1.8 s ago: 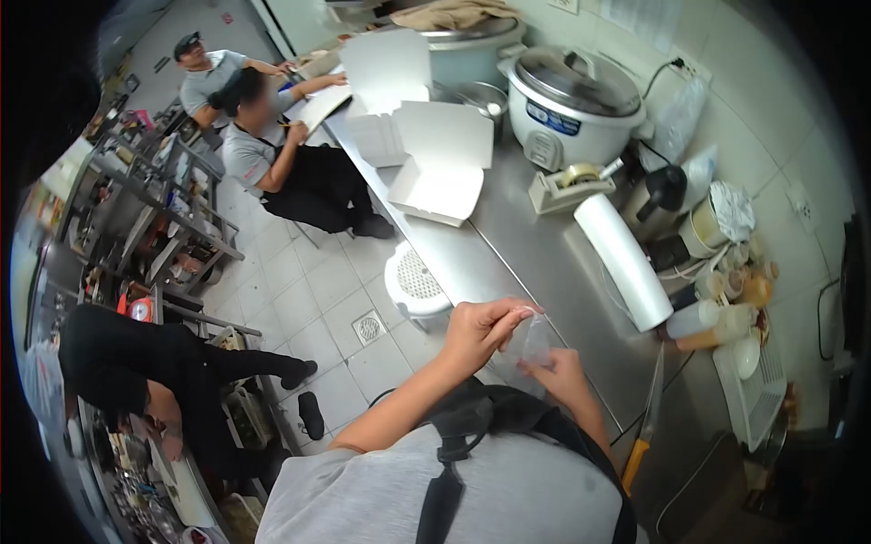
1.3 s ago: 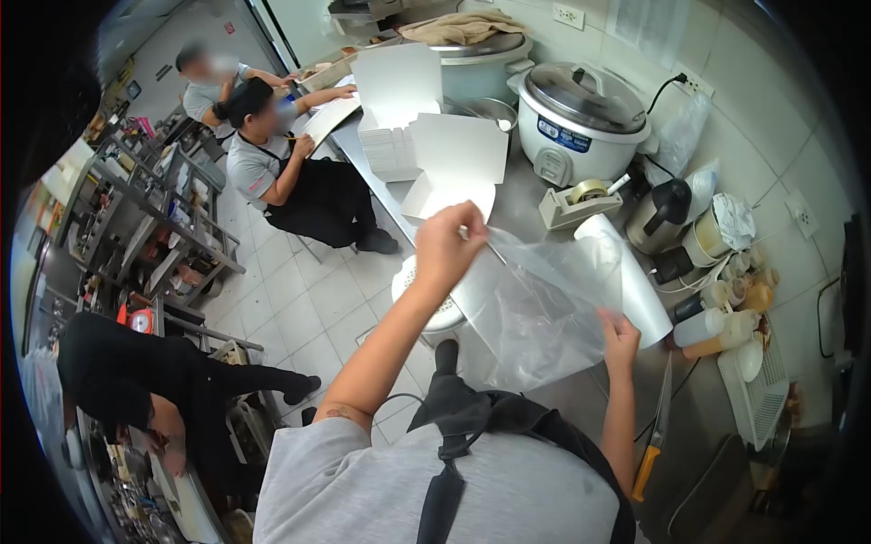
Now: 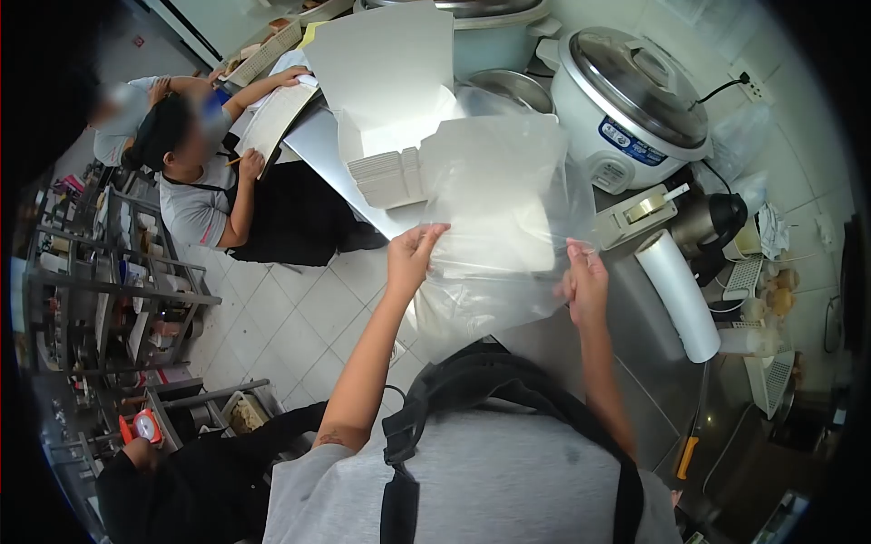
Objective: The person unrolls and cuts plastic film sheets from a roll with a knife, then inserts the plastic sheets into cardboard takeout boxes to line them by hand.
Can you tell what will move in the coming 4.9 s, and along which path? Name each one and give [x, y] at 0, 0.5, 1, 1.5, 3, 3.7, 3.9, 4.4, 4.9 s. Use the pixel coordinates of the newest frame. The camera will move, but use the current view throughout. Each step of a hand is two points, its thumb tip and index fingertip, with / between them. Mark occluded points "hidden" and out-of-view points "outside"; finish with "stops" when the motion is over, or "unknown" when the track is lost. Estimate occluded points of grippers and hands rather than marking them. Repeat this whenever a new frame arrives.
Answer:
clear plastic sheet: [501, 238] [506, 267] [496, 265] [514, 278] outside outside outside outside outside
white cardboard takeout box: [493, 197] [493, 197] [493, 197] [493, 197] [606, 529] outside stops
left hand: [440, 229]/[443, 226] [451, 272]/[462, 271] [430, 252]/[433, 245] [459, 302]/[458, 268] [635, 514]/[644, 514] outside outside [584, 527]/[587, 525] outside
right hand: [574, 251]/[566, 244] [599, 258]/[586, 261] [574, 269]/[565, 270] [597, 274]/[589, 269] outside outside outside outside outside

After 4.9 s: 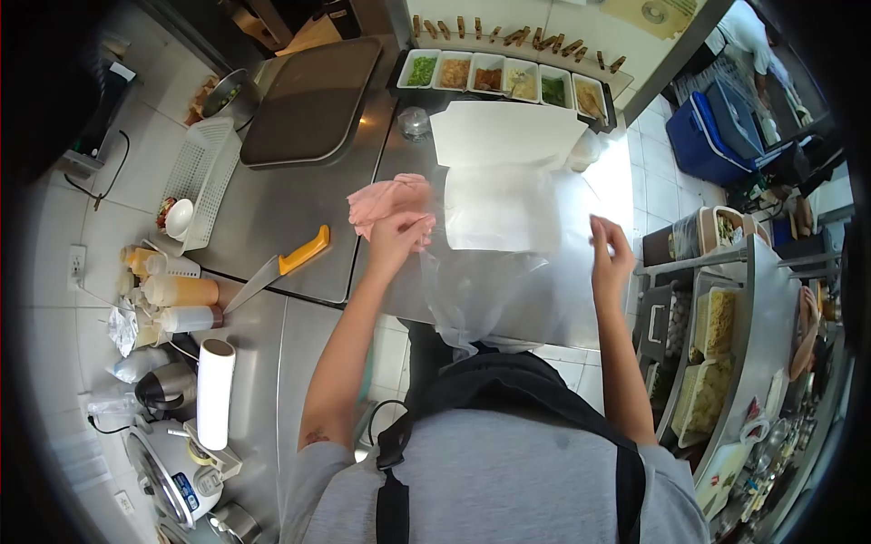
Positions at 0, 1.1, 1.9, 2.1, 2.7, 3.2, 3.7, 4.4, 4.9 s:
clear plastic sheet: [497, 258] [495, 230] [493, 230] [488, 228] [491, 237] [495, 237] [499, 237] [490, 233] [491, 238]
left hand: [429, 221]/[428, 216] [421, 176]/[421, 180] [427, 173]/[424, 177] [431, 171]/[429, 171] [430, 163]/[430, 163] [454, 202]/[460, 198] [482, 221]/[495, 202] [469, 226]/[475, 195] [478, 215]/[474, 191]
right hand: [595, 227]/[592, 223] [577, 212]/[568, 217] [540, 209]/[536, 199] [525, 257]/[522, 238] [517, 221]/[508, 188] [516, 218]/[513, 190] [521, 213]/[514, 186] [504, 210]/[503, 187] [508, 223]/[510, 200]

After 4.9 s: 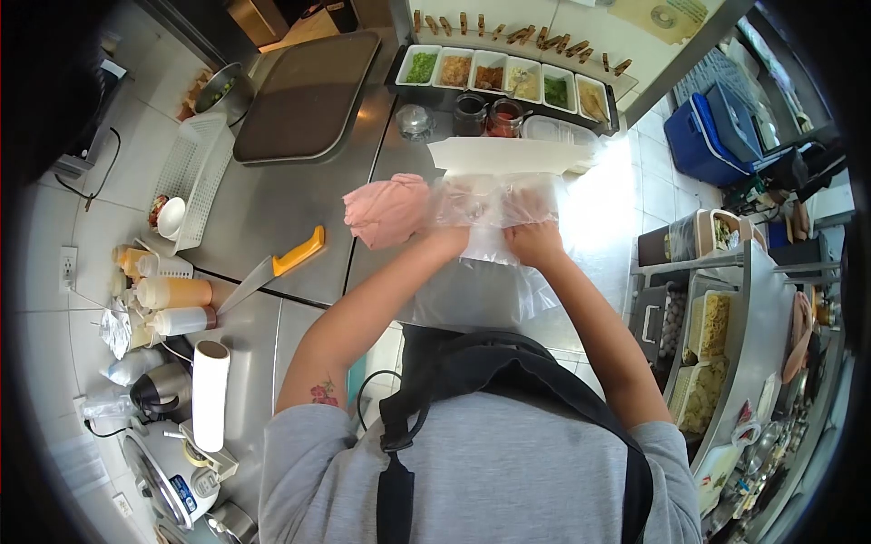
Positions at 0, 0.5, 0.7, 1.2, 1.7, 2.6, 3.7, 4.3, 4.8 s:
white cardboard takeout box: [501, 190] [512, 187] [510, 192] [497, 198] [497, 198] [492, 171] [557, 207] stops
left hand: [477, 217]/[473, 193] [474, 228]/[472, 207] [472, 201]/[465, 200] [426, 231]/[414, 217] [422, 182]/[398, 152] [457, 214]/[468, 190] [424, 255]/[420, 210] [436, 240]/[455, 226] [452, 241]/[453, 231]
right hand: [507, 226]/[509, 203] [563, 205]/[577, 192] [554, 203]/[568, 189] [550, 253]/[576, 211] [553, 219]/[551, 209] [511, 226]/[501, 200] [534, 272]/[527, 255] [567, 257]/[552, 244] [577, 235]/[572, 226]

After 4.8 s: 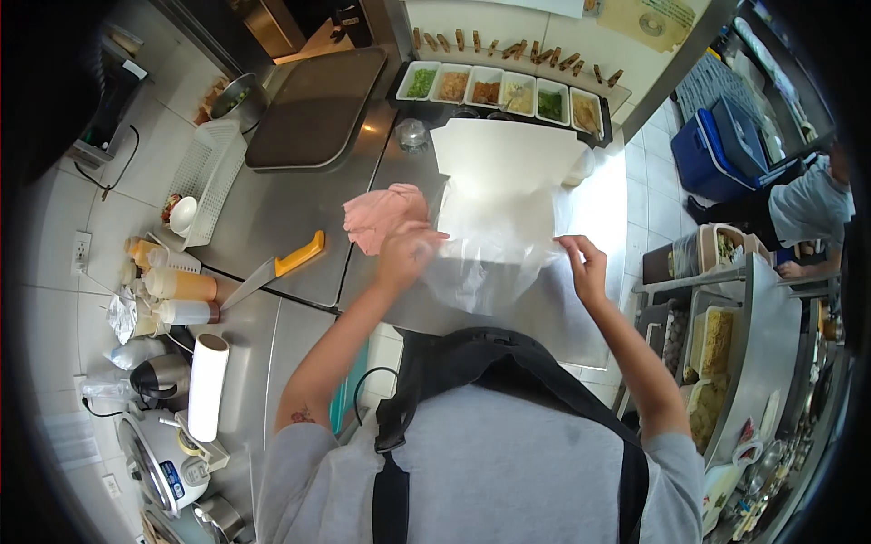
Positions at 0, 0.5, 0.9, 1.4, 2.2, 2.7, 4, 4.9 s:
clear plastic sheet: [493, 248] [499, 244] [490, 254] [478, 249] [479, 233] [489, 244] [496, 261] hidden
white cardboard takeout box: [501, 188] [501, 188] [501, 188] [501, 188] [501, 188] [501, 188] [492, 246] [273, 422]
left hand: [439, 246]/[441, 237] [444, 262]/[441, 241] [433, 263]/[441, 252] [407, 247]/[411, 238] [402, 218]/[404, 217] [419, 221]/[413, 230] [477, 288]/[471, 234] [304, 541]/[304, 537]
right hand: [564, 243]/[559, 235] [571, 281]/[564, 250] [554, 261]/[556, 239] [547, 268]/[548, 246] [550, 247]/[541, 253] [566, 253]/[555, 269] [521, 297]/[523, 234] [354, 292]/[350, 276]

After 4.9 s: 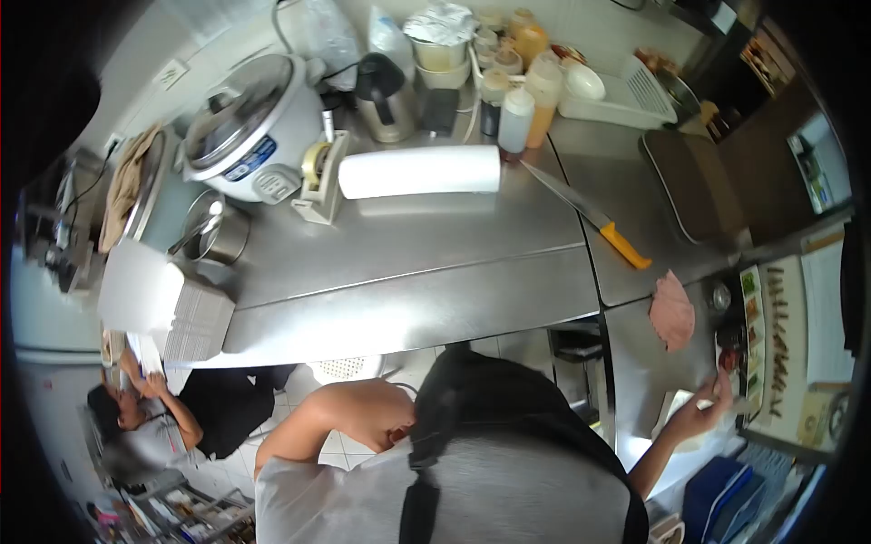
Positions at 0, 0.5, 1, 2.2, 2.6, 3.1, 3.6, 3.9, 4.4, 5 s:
white cardboard takeout box: [687, 415] [706, 408] [710, 361] stops
beige tape dispenser: [321, 178] [321, 178] [321, 178] [321, 178] [321, 178] [326, 174] [340, 153] stops
left hand: [386, 441]/[389, 434] [470, 334]/[478, 328] [657, 503]/[675, 502] [232, 482]/[236, 467] [167, 342]/[161, 319] [183, 320]/[184, 323] [180, 319]/[185, 321] [179, 317]/[184, 320] [176, 322]/[178, 325] [175, 321]/[180, 311]
right hand: [711, 382]/[722, 377] [655, 411]/[676, 396] [707, 327]/[723, 328] [276, 373]/[275, 372] [325, 295]/[320, 277] [315, 220]/[317, 197] [339, 187]/[337, 169] [344, 186]/[348, 171] [247, 369]/[248, 359] [389, 204]/[390, 195]

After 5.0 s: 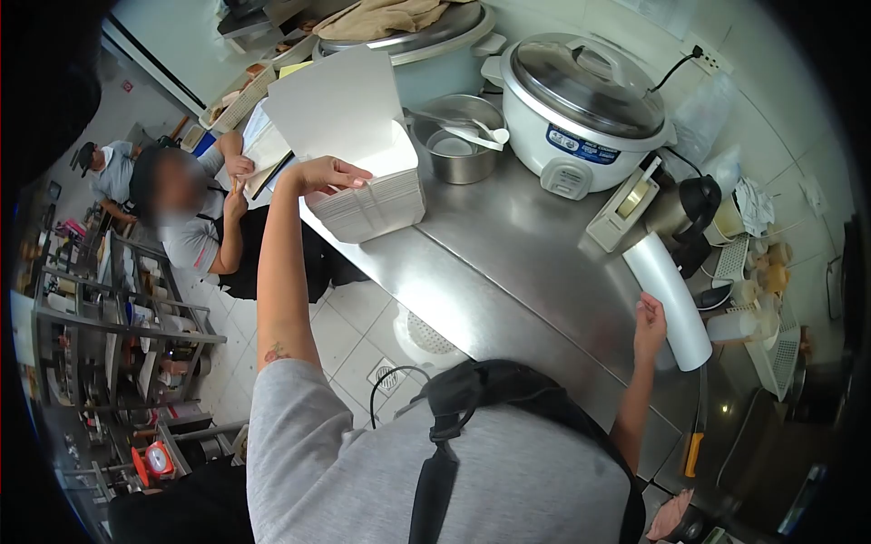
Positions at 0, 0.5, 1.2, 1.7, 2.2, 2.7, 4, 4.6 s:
white cardboard takeout box: [343, 122] [355, 119] [513, 151] [517, 215] [523, 226] [520, 226] [416, 263] [416, 263]
piece of clear tape: hidden hidden hidden hidden [617, 227] [594, 240] [824, 157] [450, 323]
left hand: [363, 187]/[369, 177] [357, 186]/[362, 181] [474, 264]/[499, 253] [493, 304]/[515, 292] [493, 307]/[512, 297] [501, 307]/[514, 298] outside [433, 306]/[450, 273]
right hand: [636, 303]/[639, 295] [624, 232]/[623, 231] [620, 218]/[618, 214] [627, 220]/[620, 222] [622, 228]/[617, 230] [610, 236]/[601, 236] unknown

